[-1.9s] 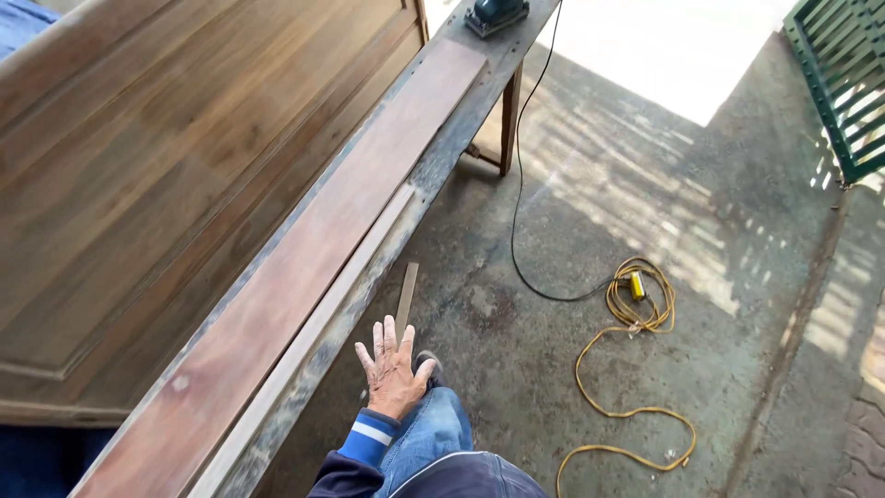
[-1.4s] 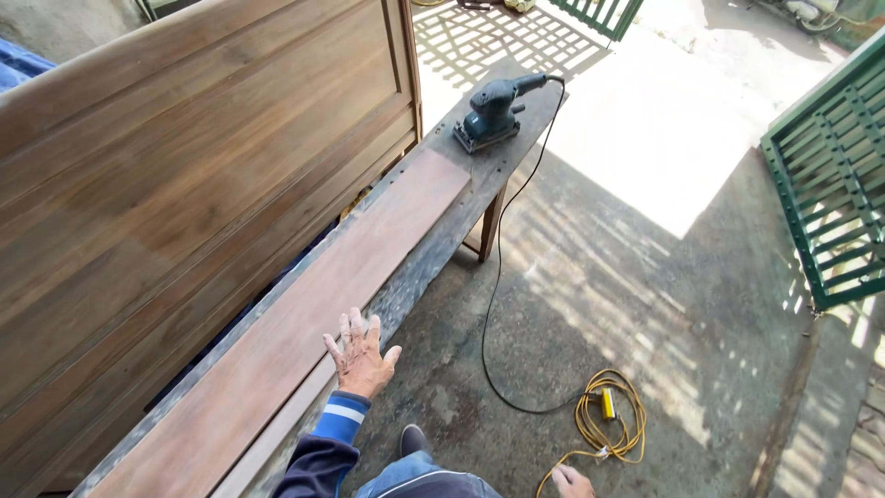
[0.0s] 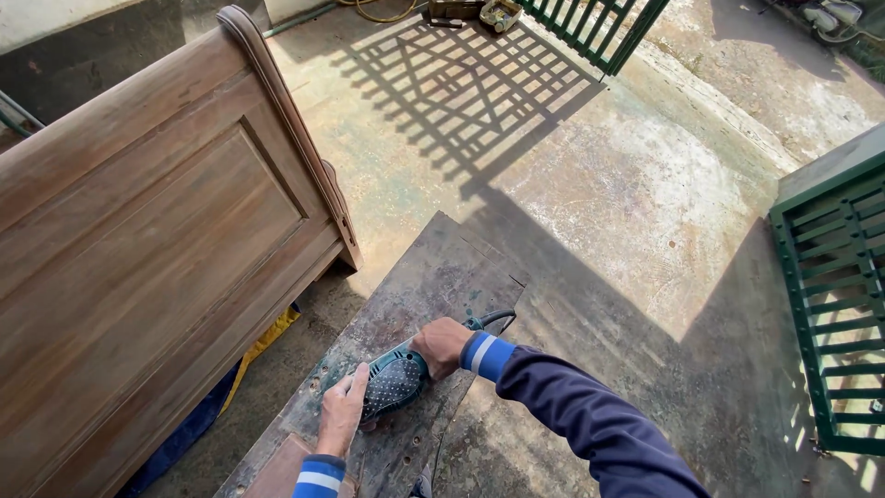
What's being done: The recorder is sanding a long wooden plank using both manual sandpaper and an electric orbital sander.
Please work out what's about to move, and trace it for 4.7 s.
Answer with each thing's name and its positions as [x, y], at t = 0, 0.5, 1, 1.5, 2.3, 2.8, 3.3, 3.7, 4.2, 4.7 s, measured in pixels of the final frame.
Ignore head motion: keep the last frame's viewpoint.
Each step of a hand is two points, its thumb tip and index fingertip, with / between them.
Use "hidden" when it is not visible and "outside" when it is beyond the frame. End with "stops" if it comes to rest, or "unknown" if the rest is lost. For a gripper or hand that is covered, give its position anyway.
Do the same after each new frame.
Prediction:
teal electric orbital sander: [394, 382] [343, 389] [258, 486] outside outside outside [271, 413] [268, 479] outside outside
left hand: [363, 367]/[374, 382] [347, 341]/[347, 370] [274, 404]/[290, 414] [154, 474]/[184, 481] outside [49, 494]/outside [254, 342]/[280, 357] [263, 398]/[286, 408] outside outside
right hand: [436, 381]/[427, 359] [417, 354]/[408, 335] [359, 414]/[348, 383] [275, 471]/[273, 433] outside [196, 487]/[194, 447] [370, 350]/[371, 320] [374, 393]/[375, 360] [271, 485]/[269, 448] outside

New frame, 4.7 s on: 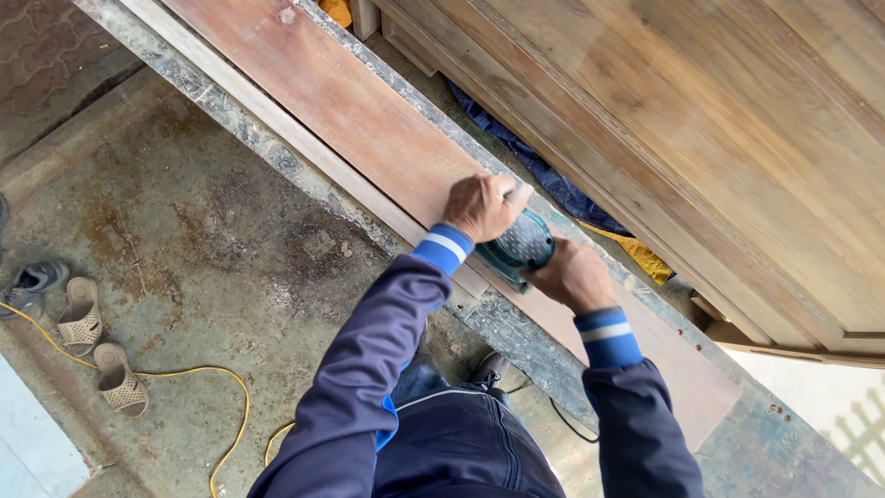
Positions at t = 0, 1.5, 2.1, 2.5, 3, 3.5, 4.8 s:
teal electric orbital sander: [517, 241] [697, 434] [635, 346] [541, 255] [412, 159] [432, 171] [418, 224]
left hand: [526, 184]/[506, 208] [740, 414]/[702, 405] [661, 305]/[632, 315] [549, 200]/[526, 217] [409, 96]/[392, 124] [429, 104]/[417, 128] [423, 168]/[404, 188]
right hand: [522, 272]/[543, 259] [688, 467]/[713, 468] [634, 378]/[661, 369] [543, 281]/[568, 267] [421, 188]/[445, 174] [442, 203]/[465, 187] [431, 255]/[449, 249]

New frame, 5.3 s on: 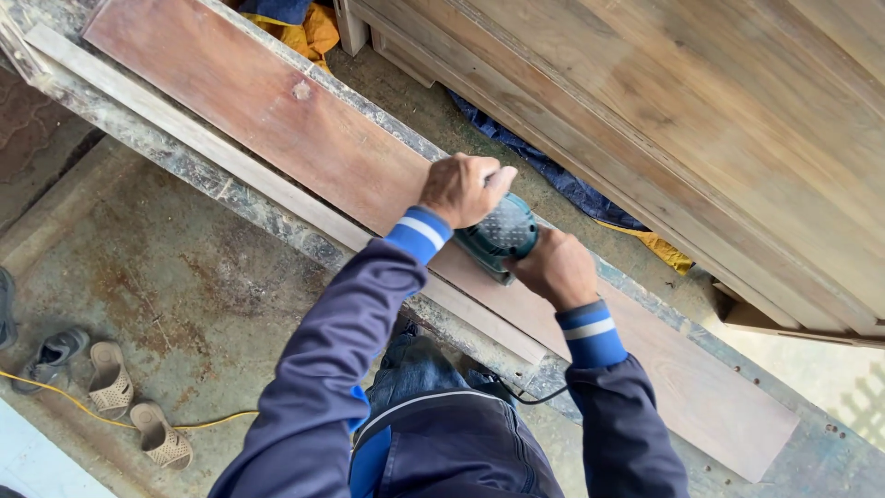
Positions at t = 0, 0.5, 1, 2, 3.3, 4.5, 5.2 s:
teal electric orbital sander: [498, 231] [645, 316] [669, 332] [467, 209] [835, 455] [600, 349] [795, 462]
left hand: [510, 167]/[487, 192] [677, 266]/[650, 278] [704, 288]/[675, 294] [475, 154]/[457, 170] outside/[855, 418] [619, 309]/[603, 311] [829, 428]/[794, 435]
right hand: [504, 260]/[530, 249] [640, 351]/[660, 343] [665, 366]/[689, 355] [493, 240]/[502, 231] [817, 485]/[836, 477] [619, 369]/[619, 358] [787, 485]/[795, 464]

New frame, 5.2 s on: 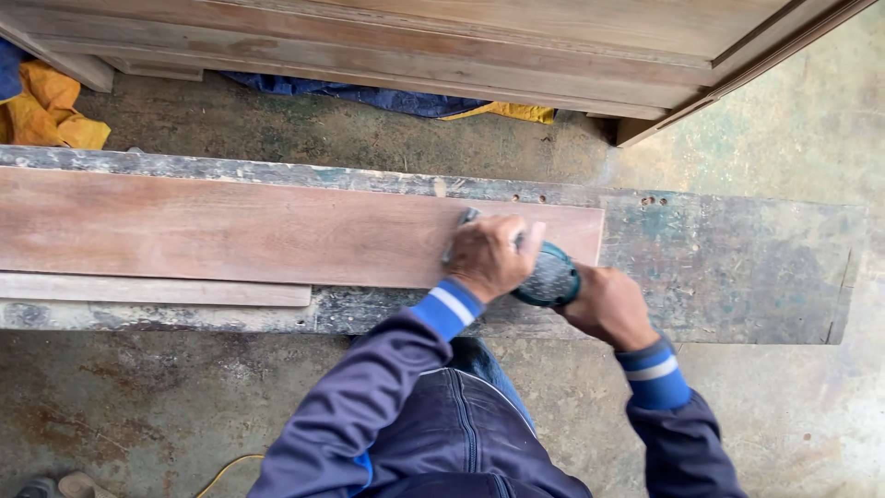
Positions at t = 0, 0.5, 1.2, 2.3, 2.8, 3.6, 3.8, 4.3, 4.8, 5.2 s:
teal electric orbital sander: [539, 273] [621, 302] [387, 270] outside outside [36, 161] outside outside [136, 163] [327, 215]
left hand: [538, 222]/[519, 245] [634, 263]/[608, 265] [356, 223]/[356, 231] outside outside outside outside outside [73, 78]/[95, 107] [274, 152]/[286, 173]
right hand: [551, 298]/[563, 274] [629, 332]/[650, 316] [406, 295]/[434, 270] [20, 205]/[39, 172] outside [77, 201]/[124, 188] [26, 180]/[74, 166] outside [168, 199]/[209, 183] [356, 257]/[391, 240]

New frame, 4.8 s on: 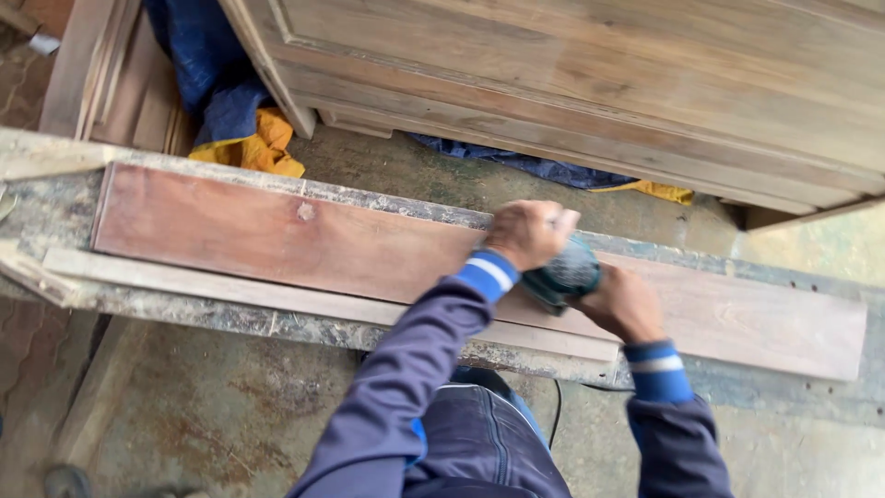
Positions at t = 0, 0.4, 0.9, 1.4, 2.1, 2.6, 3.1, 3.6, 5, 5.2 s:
teal electric orbital sander: [560, 270] [681, 318] [559, 299] [383, 257] [436, 309] [613, 341] [733, 344] [864, 358] hidden hidden
left hand: [573, 211]/[556, 228] [699, 273]/[677, 285] [560, 251]/[545, 264] [360, 206]/[358, 224] [424, 264]/[413, 278] [613, 294]/[596, 306] [629, 349]/[622, 311] [616, 387]/[614, 344] [601, 391]/[585, 371] [545, 423]/[531, 404]
right hand: [565, 297]/[588, 285] [683, 353]/[702, 339] [568, 325]/[592, 311] [409, 276]/[415, 261] [469, 330]/[468, 315] [620, 365]/[635, 346] [755, 383]/[768, 371] [875, 396]/outside [734, 357]/[762, 328] [663, 359]/[687, 323]

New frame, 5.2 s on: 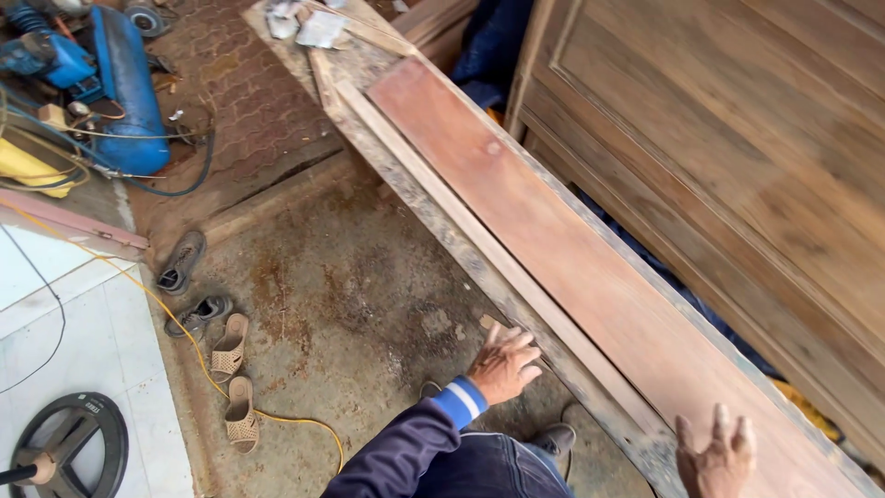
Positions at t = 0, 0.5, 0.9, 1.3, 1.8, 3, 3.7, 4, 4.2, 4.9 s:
pale gray sandpaper sheet: [321, 29] [321, 29] [321, 29] [321, 29] [373, 8] [471, 127] [416, 110] [524, 197] [461, 144] [536, 177]
small brown sanding block: hidden hidden hidden hidden hidden outside outside outside outside [463, 3]
left hand: [538, 373]/[535, 354] [349, 301]/[347, 290] [380, 239]/[379, 230] [371, 158]/[368, 153] [368, 18]/outside [340, 42]/[355, 13] [359, 48]/[374, 24] [390, 92]/[411, 73] [393, 105]/[415, 85] [416, 128]/[445, 113]
right hand: [680, 421]/[726, 407] [658, 366]/[674, 348] unknown

